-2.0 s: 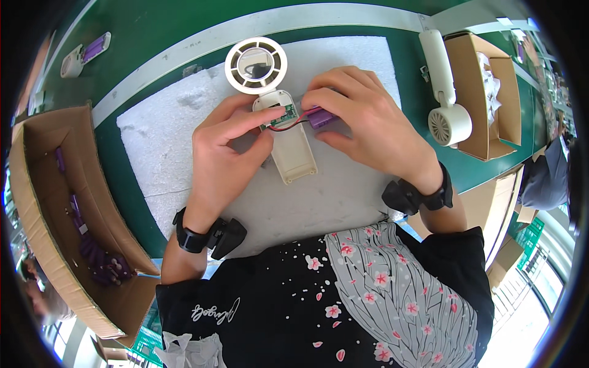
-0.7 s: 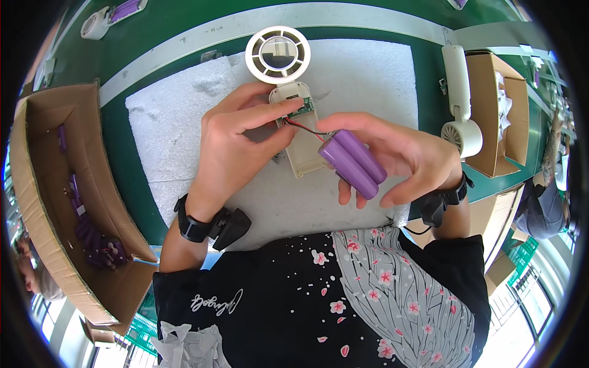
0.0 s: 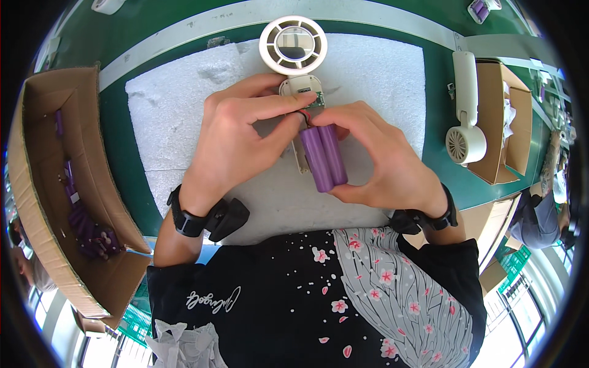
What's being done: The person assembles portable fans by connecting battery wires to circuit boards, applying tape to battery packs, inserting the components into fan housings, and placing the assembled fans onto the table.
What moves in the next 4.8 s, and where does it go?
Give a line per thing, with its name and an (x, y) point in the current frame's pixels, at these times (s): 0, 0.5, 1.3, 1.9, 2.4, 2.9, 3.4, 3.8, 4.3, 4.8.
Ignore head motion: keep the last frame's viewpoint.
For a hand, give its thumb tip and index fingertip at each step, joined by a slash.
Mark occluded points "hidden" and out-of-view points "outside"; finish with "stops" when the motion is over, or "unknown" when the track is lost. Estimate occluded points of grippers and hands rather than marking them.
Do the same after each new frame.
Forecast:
white handheld fan housing: (302, 90) (297, 95) (293, 94) (295, 87) (302, 96) (342, 20) hidden hidden hidden hidden
purple battery pack: (323, 158) (306, 150) (305, 144) (307, 137) (310, 143) (347, 56) outside stops
left hand: (290, 115)/(308, 94) (293, 115)/(312, 96) (295, 138)/(312, 98) (298, 141)/(314, 92) (309, 137)/(326, 93) (312, 108)/(315, 51) (276, 76)/(272, 45) (165, 5)/outside outside outside
right hand: (336, 184)/(313, 123) (330, 178)/(309, 130) (330, 172)/(325, 147) (323, 160)/(316, 111) (327, 164)/(319, 118) (352, 90)/(360, 43) (392, 113)/(396, 83) (348, 113)/(348, 110) stops

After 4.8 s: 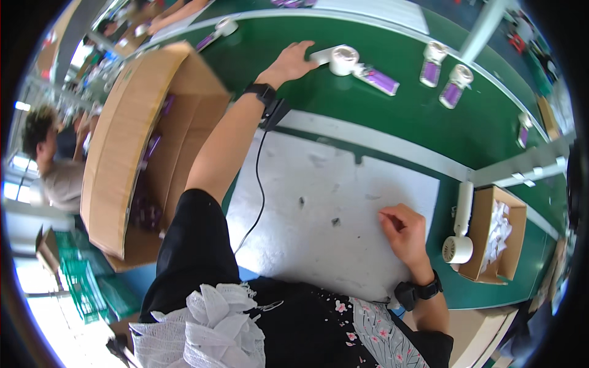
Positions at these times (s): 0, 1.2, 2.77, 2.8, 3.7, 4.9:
white handheld fan housing: (462, 225) (462, 225) (359, 194) stops
purple battery pack: hidden (159, 127) (340, 162) (341, 165) (365, 207) (365, 205)
white plastic handle cover: (325, 55) (369, 72) (369, 72) (369, 72) hidden hidden
left hand: (318, 63)/(311, 44) (163, 127)/(154, 117) (321, 144)/(349, 147) (324, 148)/(352, 151) (353, 206)/(374, 192) (345, 203)/(366, 190)
right hand: (381, 217)/(382, 215) (379, 215)/(380, 212) (365, 247)/(360, 236) (361, 249)/(356, 238) (384, 216)/(389, 207) (397, 214)/(396, 207)

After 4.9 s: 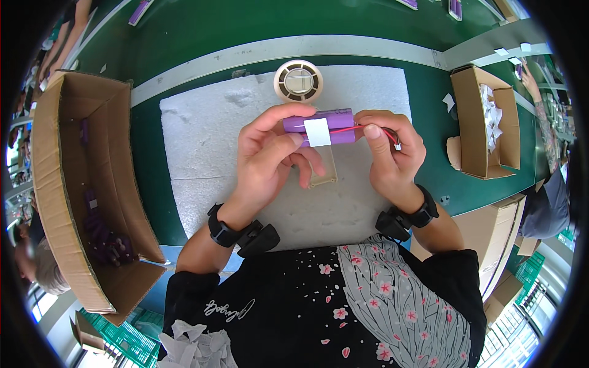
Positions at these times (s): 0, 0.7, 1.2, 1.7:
white handheld fan housing: (308, 112) (308, 112) (331, 117) (329, 120)
purple battery pack: (319, 129) (390, 119) (357, 142) (357, 148)
left hand: (291, 137)/(313, 109) (295, 143)/(292, 108) (317, 148)/(316, 125) (309, 148)/(316, 133)
right hand: (366, 126)/(362, 118) (417, 75)/(397, 87) (331, 135)/(324, 123) (332, 143)/(331, 135)

